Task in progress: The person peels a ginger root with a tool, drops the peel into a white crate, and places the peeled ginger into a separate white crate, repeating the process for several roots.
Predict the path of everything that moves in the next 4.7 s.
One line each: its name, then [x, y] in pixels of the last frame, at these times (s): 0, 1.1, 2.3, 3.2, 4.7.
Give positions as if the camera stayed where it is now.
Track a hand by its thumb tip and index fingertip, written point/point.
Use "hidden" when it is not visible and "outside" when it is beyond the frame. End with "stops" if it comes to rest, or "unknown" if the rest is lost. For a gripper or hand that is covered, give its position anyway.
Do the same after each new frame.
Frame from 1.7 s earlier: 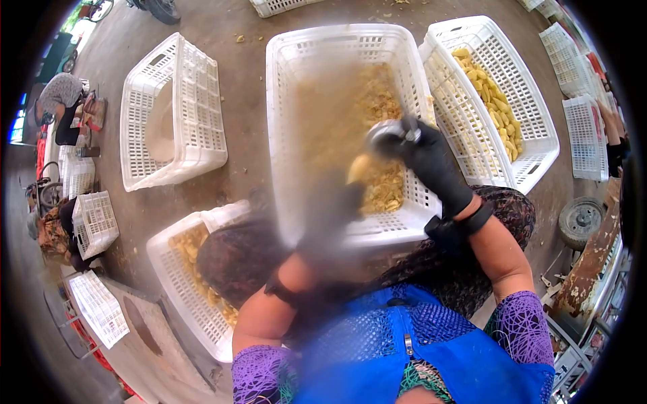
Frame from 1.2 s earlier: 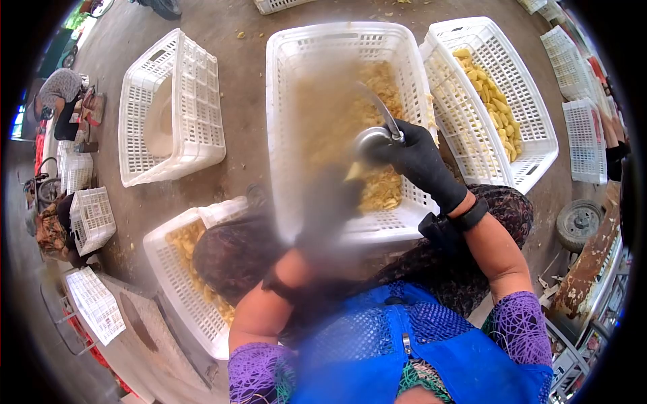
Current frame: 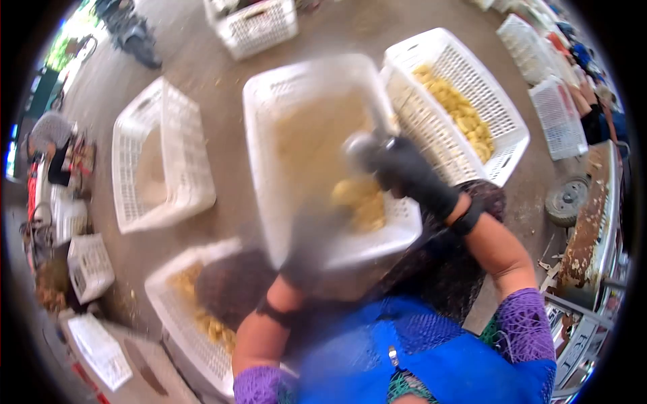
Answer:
metal peeling tool with curved blade and round scraper: [369, 141] [354, 166] [348, 174] [349, 177] [339, 167]
pale yellow ginger root: [345, 193] [340, 201] [328, 190] [323, 191] [332, 200]
left hand: [341, 222]/[347, 214] [343, 211]/[346, 208] [330, 206]/[330, 193] [321, 207]/[320, 189] [338, 203]/[339, 193]
right hand: [357, 165]/[357, 162] [361, 168]/[360, 166] [359, 173]/[365, 166] [347, 181]/[357, 173] [345, 174]/[338, 169]

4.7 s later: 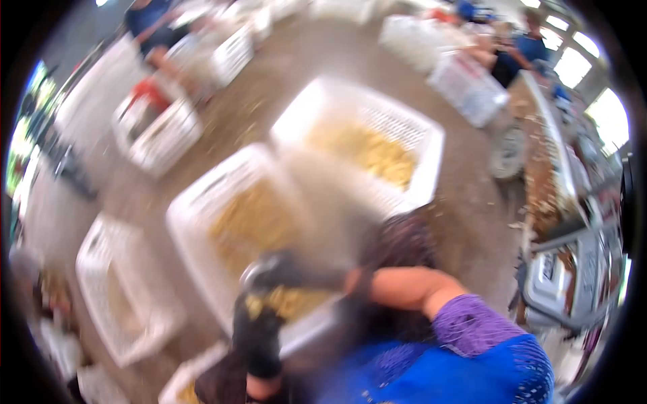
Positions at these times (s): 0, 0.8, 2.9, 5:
metal peeling tool with curved blade and round scraper: [253, 273] [258, 272] [271, 237] [287, 254]
left hand: [260, 305]/[259, 296] [269, 309]/[261, 294] [258, 317]/[251, 298] [274, 309]/[262, 295]
right hand: [258, 278]/[254, 273] [264, 282]/[262, 271] [266, 254]/[267, 252] [272, 261]/[272, 258]

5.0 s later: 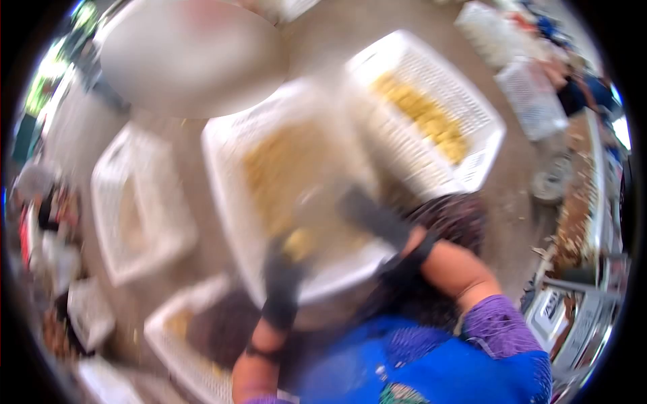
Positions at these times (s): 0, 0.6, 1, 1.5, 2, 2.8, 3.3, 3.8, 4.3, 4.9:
metal peeling tool with curved blade and round scraper: [339, 197] [324, 191] [333, 192] [334, 180] [333, 168] [327, 202] [305, 191] [321, 176] [318, 184] [331, 172]
pale yellow ginger root: [297, 243] [306, 221] [310, 226] [319, 228] [291, 218] [287, 225] [276, 233] [295, 227] [292, 231] [291, 237]
left hand: [303, 255]/[294, 236] [316, 232]/[290, 204] [314, 234]/[311, 223] [319, 247]/[318, 234] [300, 244]/[298, 227] [293, 248]/[294, 236] [291, 257]/[282, 230] [290, 241]/[294, 225] [304, 252]/[305, 238] [288, 245]/[289, 235]
right hand: [321, 200]/[319, 197] [321, 197]/[301, 209] [334, 199]/[319, 220] [334, 184]/[323, 202] [323, 189]/[318, 190] [322, 212]/[315, 210] [324, 201]/[328, 193] [316, 188]/[310, 183] [310, 201]/[309, 194] [325, 181]/[330, 176]

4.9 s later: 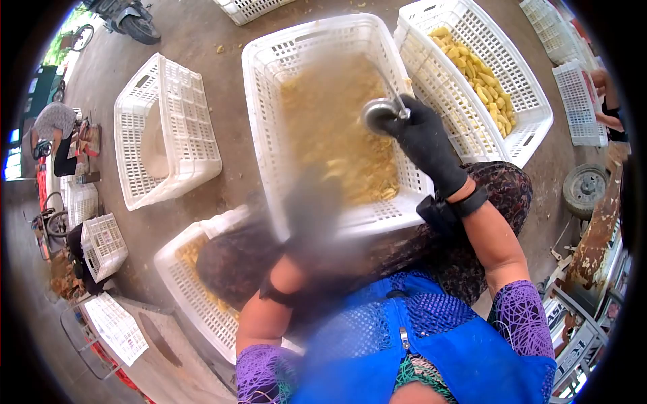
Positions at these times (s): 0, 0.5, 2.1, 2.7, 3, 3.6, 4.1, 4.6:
metal peeling tool with curved blade and round scraper: [387, 106] [370, 128] [391, 105] [390, 106] [364, 140] [374, 126] [371, 129] [387, 111]
pale yellow ginger root: [333, 170] [343, 162] [342, 163] [349, 174] [351, 187] [357, 176] [348, 175] [342, 168]
left hand: [328, 177]/[330, 167] [338, 169]/[345, 168] [346, 186]/[342, 160] [350, 193]/[346, 165] [350, 191]/[348, 164] [360, 191]/[361, 166] [361, 194]/[359, 167] [354, 195]/[362, 177]
right hand: [380, 114]/[385, 110] [362, 134]/[364, 129] [380, 121]/[377, 125] [378, 118]/[379, 110] [362, 154]/[361, 146] [369, 141]/[368, 133] [364, 150]/[360, 144] [377, 129]/[381, 121]

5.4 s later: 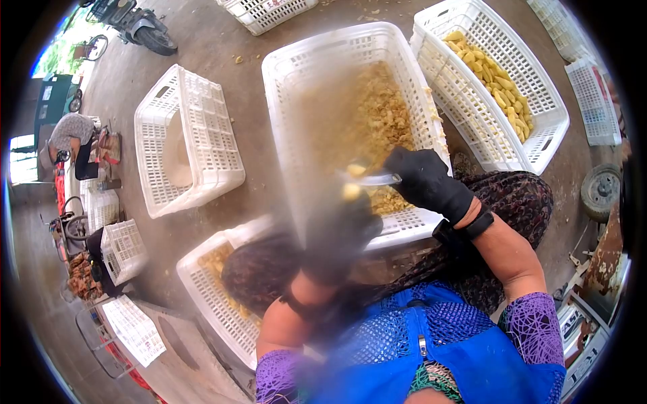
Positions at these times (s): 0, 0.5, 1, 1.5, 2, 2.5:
metal peeling tool with curved blade and round scraper: [374, 180] [377, 181] [388, 183] [383, 187] [387, 186] [381, 178]
pale yellow ginger root: [353, 182] [352, 173] stops
left hand: [376, 213]/[367, 204] [361, 206]/[363, 200] [354, 199]/[360, 179] [353, 200]/[358, 177] [348, 200]/[354, 173] [362, 206]/[358, 197]
right hand: [392, 175]/[391, 171] [380, 186]/[388, 173] [386, 196]/[381, 186] [380, 200]/[373, 188] [382, 192]/[379, 178] [391, 171]/[388, 167]

